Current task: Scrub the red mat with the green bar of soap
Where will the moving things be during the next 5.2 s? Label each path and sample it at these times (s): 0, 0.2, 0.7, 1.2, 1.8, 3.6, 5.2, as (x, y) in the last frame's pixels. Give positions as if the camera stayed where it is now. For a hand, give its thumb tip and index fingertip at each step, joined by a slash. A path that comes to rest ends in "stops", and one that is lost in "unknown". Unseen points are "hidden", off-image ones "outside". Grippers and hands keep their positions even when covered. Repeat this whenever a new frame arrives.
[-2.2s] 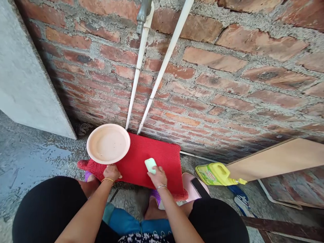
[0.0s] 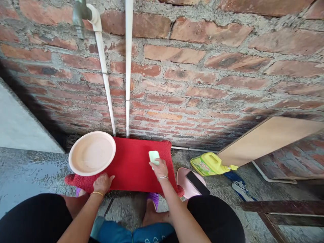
light green soap bar: (154, 158) (135, 156) (178, 164) (122, 152) (123, 150) (166, 152) (120, 149)
left hand: (112, 176)/(106, 178) (114, 176)/(105, 178) (114, 185)/(108, 178) (114, 186)/(110, 178) unknown
right hand: (151, 163)/(154, 161) (134, 163)/(136, 158) (172, 164)/(176, 165) (120, 159)/(123, 154) (122, 157)/(124, 153) (160, 150)/(163, 152) (117, 155)/(119, 152)

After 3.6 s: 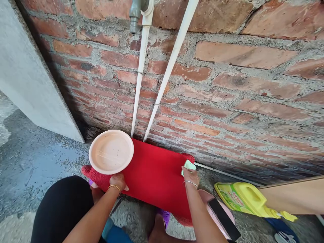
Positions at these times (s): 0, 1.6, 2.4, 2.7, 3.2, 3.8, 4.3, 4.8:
light green soap bar: (188, 168) (136, 152) (191, 180) (144, 166) (172, 175) (172, 178) (154, 178) (193, 196)
right hand: (181, 165)/(184, 167) (132, 158)/(135, 155) (181, 178)/(185, 182) (141, 172)/(144, 170) (166, 177)/(170, 177) (167, 180)/(171, 180) (152, 185)/(154, 182) (186, 196)/(191, 199)

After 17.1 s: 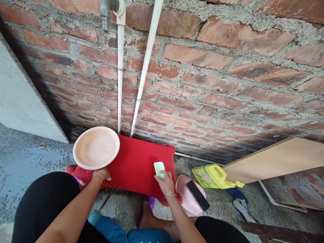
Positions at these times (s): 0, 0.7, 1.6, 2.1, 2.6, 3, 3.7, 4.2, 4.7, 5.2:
light green soap bar: hidden (164, 171) (167, 180) (160, 184) (152, 181) (112, 179) (112, 178) (119, 172) (124, 170) (118, 162)

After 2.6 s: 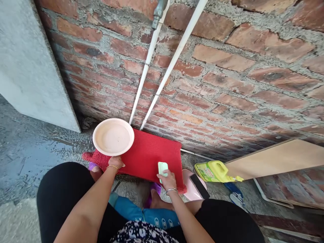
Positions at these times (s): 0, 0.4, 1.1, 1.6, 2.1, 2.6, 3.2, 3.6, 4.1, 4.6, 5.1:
light green soap bar: (163, 170) (127, 167) (127, 165) (133, 160) (138, 159) (132, 151) (160, 160) (145, 159) (175, 170) (144, 167) (161, 171)
right hand: (159, 175)/(162, 173) (128, 176)/(128, 170) (125, 175)/(128, 170) (128, 163)/(132, 164) (132, 162)/(137, 162) (128, 153)/(131, 154) (155, 162)/(158, 163) (142, 163)/(145, 162) (168, 170)/(171, 172) (142, 175)/(145, 171) (157, 177)/(160, 175)

